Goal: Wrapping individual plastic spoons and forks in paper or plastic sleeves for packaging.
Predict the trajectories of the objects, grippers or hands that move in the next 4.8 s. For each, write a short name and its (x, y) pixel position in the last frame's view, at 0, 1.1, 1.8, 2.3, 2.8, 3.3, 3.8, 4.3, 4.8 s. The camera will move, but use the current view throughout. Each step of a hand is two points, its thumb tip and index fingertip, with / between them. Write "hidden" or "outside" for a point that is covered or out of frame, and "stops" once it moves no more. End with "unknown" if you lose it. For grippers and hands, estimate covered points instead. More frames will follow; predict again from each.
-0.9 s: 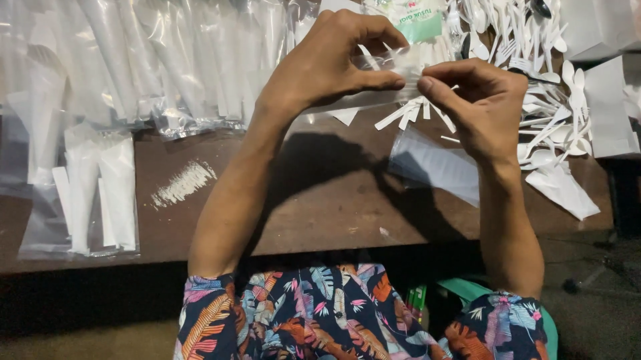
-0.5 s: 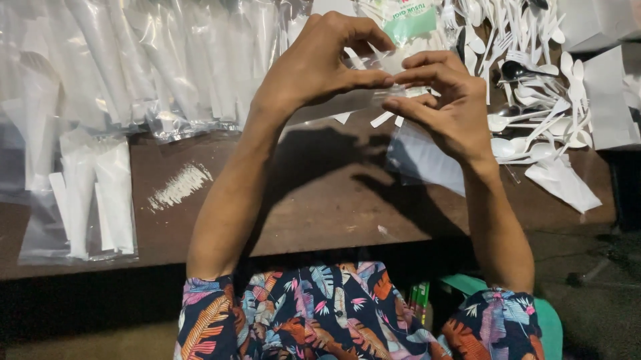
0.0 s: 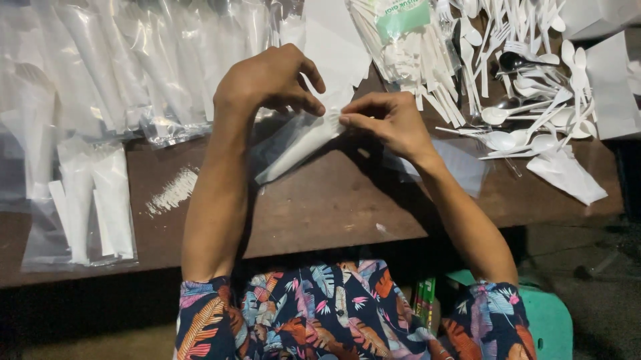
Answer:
clear sleeve with napkin-wrapped cutlery: (298, 143) (277, 69) (294, 60) stops
white paper napkin: (335, 50) (335, 50) (341, 42) (363, 121) (342, 192) stops
right hand: (343, 118)/(342, 111) (281, 17)/(282, 22) (403, 103)/(402, 90) (382, 124)/(384, 121) (391, 202)/(378, 181) (529, 110)/(515, 98) (601, 64)/(608, 51) (560, 83)/(554, 70) (536, 81)/(542, 74)

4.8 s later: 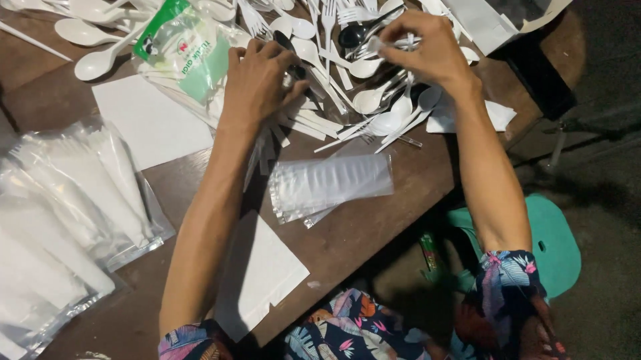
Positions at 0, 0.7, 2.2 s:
white plastic spoon: (386, 44) (376, 25) (213, 274)
left hand: (307, 83)/(293, 65) (306, 56)/(311, 42) (177, 275)/(171, 258)
right hand: (382, 48)/(383, 38) (377, 37)/(378, 21) (236, 266)/(230, 256)

